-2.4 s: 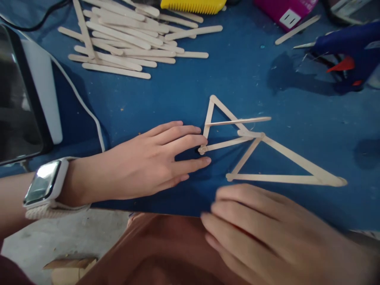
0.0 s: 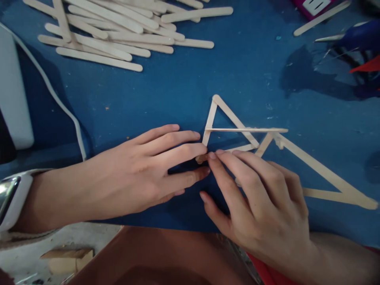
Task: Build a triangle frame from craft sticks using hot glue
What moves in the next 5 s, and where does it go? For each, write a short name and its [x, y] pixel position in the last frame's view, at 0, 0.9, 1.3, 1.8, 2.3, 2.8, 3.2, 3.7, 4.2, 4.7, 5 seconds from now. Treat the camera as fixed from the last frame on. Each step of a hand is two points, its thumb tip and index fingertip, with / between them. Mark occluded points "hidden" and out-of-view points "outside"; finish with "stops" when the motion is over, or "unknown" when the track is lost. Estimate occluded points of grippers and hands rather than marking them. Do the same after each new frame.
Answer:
left hand: [182, 179]/[201, 172] [182, 179]/[200, 173] [178, 178]/[197, 175] [179, 174]/[199, 174] [178, 177]/[195, 175] [176, 177]/[191, 177] [174, 178]/[191, 177] [178, 178]/[193, 177] [178, 177]/[194, 176] [180, 178]/[196, 176] [175, 176]/[193, 176]
right hand: [204, 184]/[209, 154] [204, 186]/[206, 160] [199, 198]/[205, 159] [198, 196]/[204, 159] [196, 205]/[205, 158] [195, 205]/[203, 159] [192, 208]/[203, 160] [189, 211]/[203, 160] [186, 212]/[202, 157] [185, 224]/[202, 157] [189, 228]/[204, 159]

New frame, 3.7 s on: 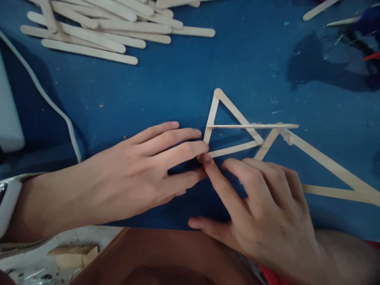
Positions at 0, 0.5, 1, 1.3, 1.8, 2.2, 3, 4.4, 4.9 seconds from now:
craft stick triangle with corner post: [304, 170] [304, 170] [304, 170] [304, 170] [304, 170] [304, 170] [304, 170] hidden [255, 142]
left hand: [178, 178]/[194, 177] [179, 177]/[196, 175] [180, 178]/[197, 175] [176, 176]/[194, 176] [177, 176]/[194, 178] [178, 174]/[197, 174] [180, 179]/[194, 178] [177, 178]/[201, 174] [182, 180]/[200, 171]
right hand: [190, 212]/[204, 158] [188, 212]/[203, 156] [187, 226]/[203, 155] [191, 230]/[205, 157] [189, 205]/[200, 153] [188, 218]/[202, 156] [188, 204]/[200, 157] unknown

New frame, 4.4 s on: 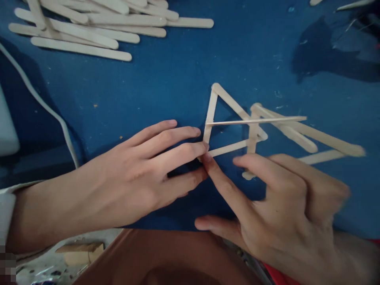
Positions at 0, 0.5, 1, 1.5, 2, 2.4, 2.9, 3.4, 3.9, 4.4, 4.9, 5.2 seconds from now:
craft stick triangle with corner post: hidden [257, 139] [257, 139] [257, 139] [257, 139] [257, 139] [257, 139] [254, 139] [254, 136] [253, 133] [260, 127] [261, 131]
left hand: [177, 178]/[202, 174] [182, 181]/[201, 171] [183, 178]/[206, 168] [181, 178]/[198, 170] [182, 179]/[197, 172] [184, 182]/[199, 172] [185, 182]/[199, 172] [184, 182]/[203, 171] [185, 181]/[201, 173] [189, 184]/[203, 174] [190, 182]/[205, 174] [187, 183]/[206, 173]

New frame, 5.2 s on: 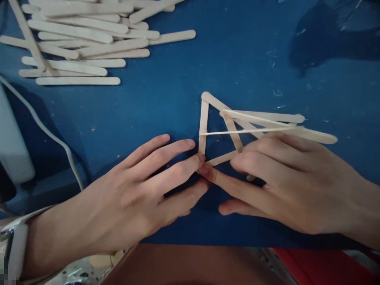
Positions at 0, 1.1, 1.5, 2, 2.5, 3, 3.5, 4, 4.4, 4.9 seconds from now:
left hand: [185, 197]/[204, 184] [185, 199]/[203, 185] [184, 197]/[207, 185] [184, 198]/[207, 185] [185, 196]/[203, 183] [185, 196]/[205, 186] [181, 195]/[208, 182] [179, 193]/[208, 182] [182, 194]/[209, 180] [177, 187]/[208, 184]
right hand: [221, 192]/[203, 165] [208, 187]/[200, 167] [223, 179]/[204, 172] [226, 180]/[196, 165] [225, 191]/[202, 169] [226, 179]/[201, 169] [254, 208]/[229, 211] [258, 202]/[237, 200] [293, 210]/[297, 231] unknown

